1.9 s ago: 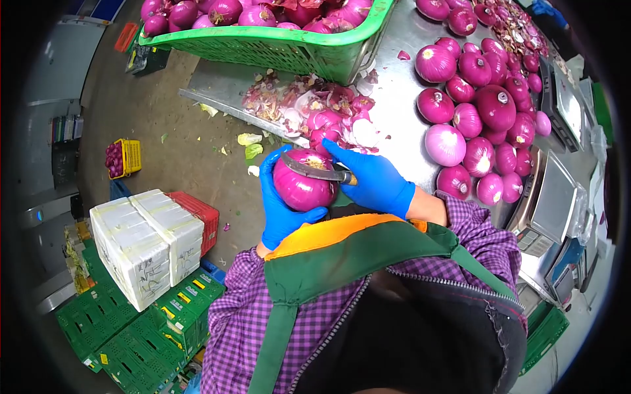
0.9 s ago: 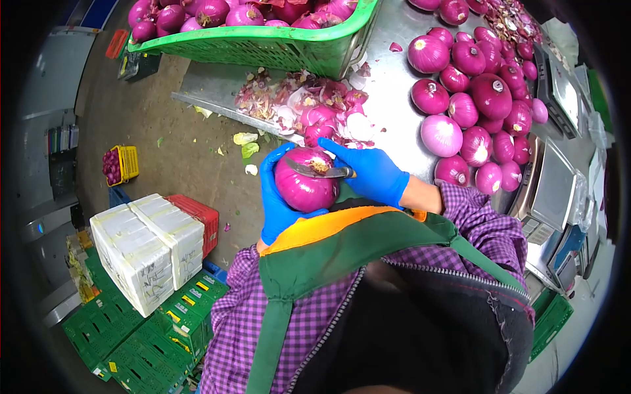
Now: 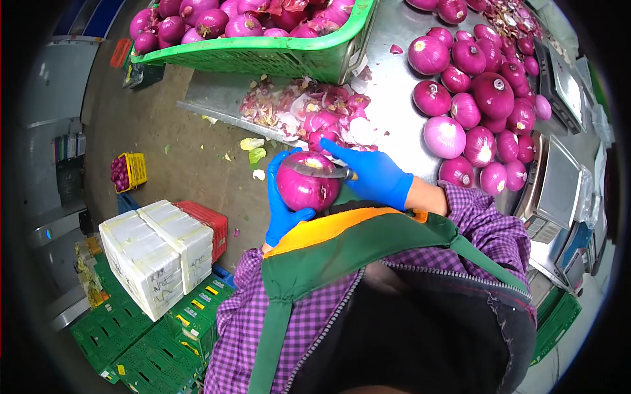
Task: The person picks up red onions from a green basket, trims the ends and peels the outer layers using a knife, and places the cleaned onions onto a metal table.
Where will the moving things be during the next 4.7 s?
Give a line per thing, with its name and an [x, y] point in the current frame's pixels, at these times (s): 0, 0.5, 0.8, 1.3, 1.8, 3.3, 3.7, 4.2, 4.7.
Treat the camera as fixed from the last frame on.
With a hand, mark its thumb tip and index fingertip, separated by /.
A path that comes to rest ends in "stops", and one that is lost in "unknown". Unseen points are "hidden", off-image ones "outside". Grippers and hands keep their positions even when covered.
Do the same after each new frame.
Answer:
large red onion: [308, 182] [311, 186] [314, 185] [301, 171] [263, 146] [254, 138] [252, 130] [220, 125] [249, 132]
curved paring knife: [326, 172] [330, 172] [333, 173] [357, 135] [331, 116] [295, 122] [283, 121] [311, 109] [282, 113]
left hand: [311, 211]/[285, 155] [323, 219]/[291, 155] [324, 215]/[294, 154] [319, 201]/[280, 140] [238, 171]/[257, 130] [243, 159]/[241, 129] [241, 143]/[246, 121] [188, 156]/[222, 114] [252, 156]/[233, 108]
right hand: [352, 173]/[329, 138] [352, 172]/[325, 140] [353, 177]/[323, 142] [346, 153]/[334, 146] [311, 152]/[296, 110] [310, 137]/[295, 136] [293, 135]/[285, 132] [319, 134]/[305, 130] [297, 127]/[290, 131]

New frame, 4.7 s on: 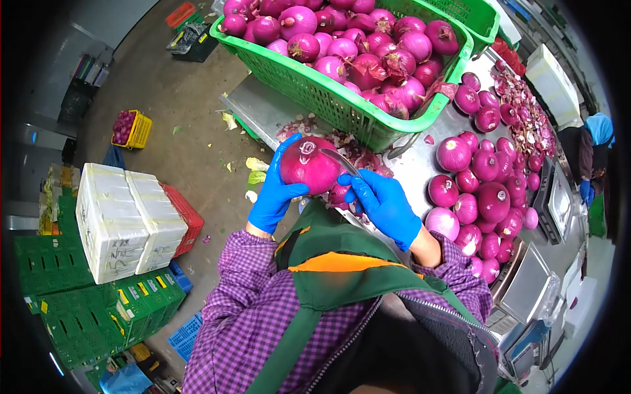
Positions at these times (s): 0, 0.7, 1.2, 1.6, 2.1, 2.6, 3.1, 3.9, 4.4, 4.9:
large red onion: [310, 165] [292, 140] [306, 161] [301, 144] [326, 164] [320, 139] [312, 153] [313, 171] [314, 175] [323, 184]
curved paring knife: [346, 164] [362, 175] [343, 172] [372, 175] [352, 168] [387, 156] [351, 145] [336, 166] [336, 161] [346, 145]
left hand: [310, 188]/[299, 137] [250, 162]/[283, 129] [295, 178]/[299, 130] [247, 147]/[291, 130] [314, 178]/[324, 131] [300, 152]/[306, 122] [322, 180]/[291, 128] [313, 189]/[294, 145] [317, 194]/[301, 147] [312, 200]/[314, 155]
right hand: [355, 182]/[344, 181] [364, 194]/[349, 187] [348, 185]/[340, 178] [373, 189]/[360, 184] [362, 184]/[356, 180] [370, 170]/[369, 151] [337, 164]/[344, 145] [333, 176]/[329, 161] [338, 173]/[335, 165] [345, 163]/[343, 155]

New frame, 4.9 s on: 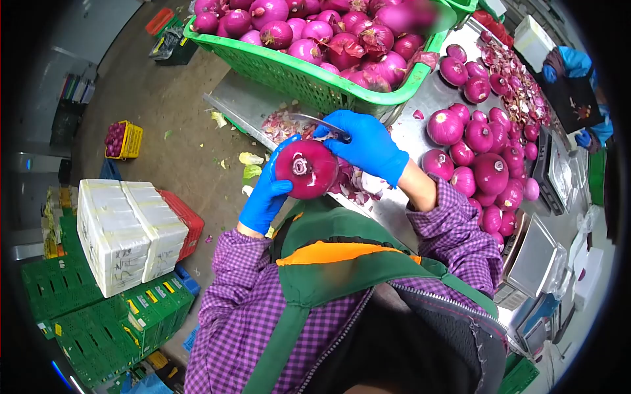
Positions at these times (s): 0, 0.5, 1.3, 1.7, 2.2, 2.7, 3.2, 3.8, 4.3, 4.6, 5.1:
large red onion: [306, 168] [308, 180] [304, 170] [312, 185] [317, 184] [320, 197] [312, 192] [309, 184] [303, 177] [299, 189] [309, 172]
curved paring knife: [324, 125] [313, 165] [328, 142] [329, 165] [350, 160] [331, 168] [333, 166] [333, 156] [334, 150] [322, 171] [354, 158]
left hand: [294, 185]/[295, 140] [294, 189]/[305, 149] [280, 179]/[292, 154] [306, 200]/[306, 158] [301, 187]/[311, 165] [314, 201]/[320, 173] [290, 185]/[304, 168] [300, 189]/[305, 161] [282, 182]/[291, 164] [283, 184]/[294, 174] [295, 179]/[300, 154]
right hand: [325, 144]/[323, 136] [325, 173]/[317, 162] [322, 164]/[321, 147] [334, 182]/[321, 161] [343, 180]/[340, 160] [340, 181]/[331, 162] [336, 186]/[323, 162] [330, 180]/[321, 157] [325, 176]/[324, 150] [325, 188]/[314, 159] [335, 163]/[332, 153]

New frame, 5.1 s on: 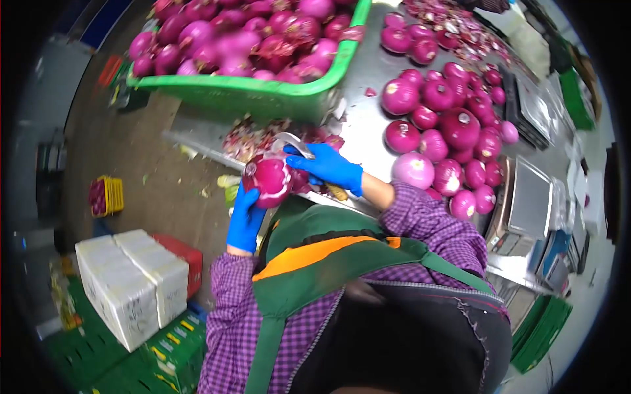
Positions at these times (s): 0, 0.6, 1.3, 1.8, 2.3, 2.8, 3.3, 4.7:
large red onion: [268, 180] [263, 180] [280, 196] [276, 199] [267, 188] [272, 189] [276, 195] [287, 193]
curved paring knife: [307, 154] [293, 150] [297, 147] [278, 174] [306, 167] [307, 163] [308, 163] [300, 170]
left hand: [254, 191]/[256, 165] [240, 190]/[254, 170] [260, 205]/[270, 174] [263, 203]/[267, 177] [251, 198]/[256, 169] [268, 201]/[262, 167] [259, 202]/[265, 176] [293, 210]/[282, 170]
right hand: [287, 165]/[286, 156] [288, 168]/[278, 158] [288, 164]/[273, 150] [287, 191]/[270, 169] [285, 173]/[285, 169] [297, 177]/[283, 170] [300, 182]/[285, 170] [308, 182]/[287, 158]

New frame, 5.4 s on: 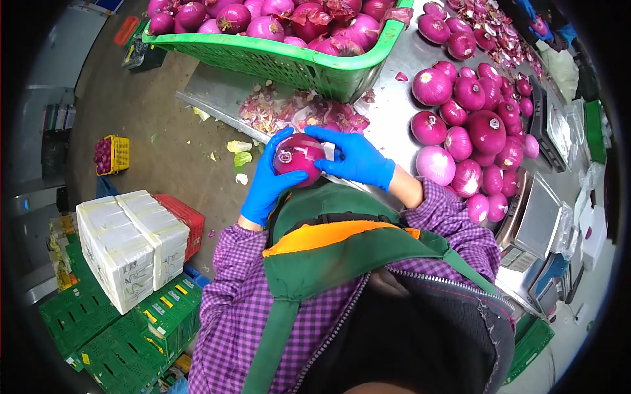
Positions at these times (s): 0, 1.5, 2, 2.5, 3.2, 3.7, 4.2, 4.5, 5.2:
large red onion: [299, 161] [307, 164] [303, 162] [294, 153] [309, 164] [312, 166] [315, 170] [316, 173] [297, 156]
curved paring knife: [322, 146] [340, 148] [342, 137] [334, 140] [331, 147] [358, 143] [341, 151] [345, 150] [322, 146]
left hand: [307, 176]/[292, 131] [314, 179]/[303, 136] [295, 168]/[291, 137] [282, 151]/[284, 135] [315, 181]/[301, 138] [322, 187]/[303, 142] [329, 195]/[315, 149] [324, 197]/[309, 152] [313, 166]/[279, 135]
right hand: [318, 169]/[312, 136] [327, 166]/[321, 137] [335, 148]/[332, 133] [321, 158]/[320, 137] [333, 167]/[319, 142] [339, 152]/[330, 143] [337, 169]/[322, 142] [341, 162]/[329, 151] [329, 158]/[324, 117]

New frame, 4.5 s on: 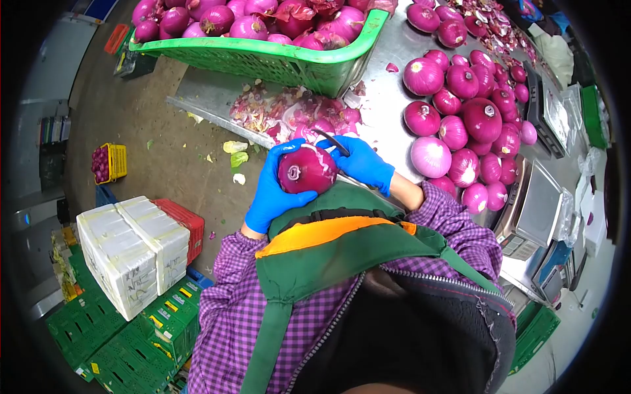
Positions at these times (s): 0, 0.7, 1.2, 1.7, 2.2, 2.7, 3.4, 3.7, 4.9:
large red onion: [307, 170] [286, 154] [289, 156] [293, 160] [309, 174] [299, 161] [298, 160] [301, 161] [304, 171]
curved paring knife: [336, 145] [312, 143] [321, 139] [343, 123] [320, 140] [341, 146] [334, 145] [326, 150] [341, 138]
left hand: [316, 194]/[298, 149] [303, 163]/[268, 134] [310, 169]/[274, 136] [306, 178]/[276, 140] [320, 197]/[303, 150] [310, 181]/[285, 138] [310, 179]/[286, 137] [312, 180]/[289, 138] [307, 190]/[294, 141]
right hand: [332, 157]/[320, 147] [320, 154]/[313, 113] [310, 148]/[310, 132] [330, 137]/[330, 128] [328, 160]/[318, 143] [326, 159]/[316, 148] [323, 164]/[312, 140] [328, 160]/[314, 134] [342, 159]/[328, 145]

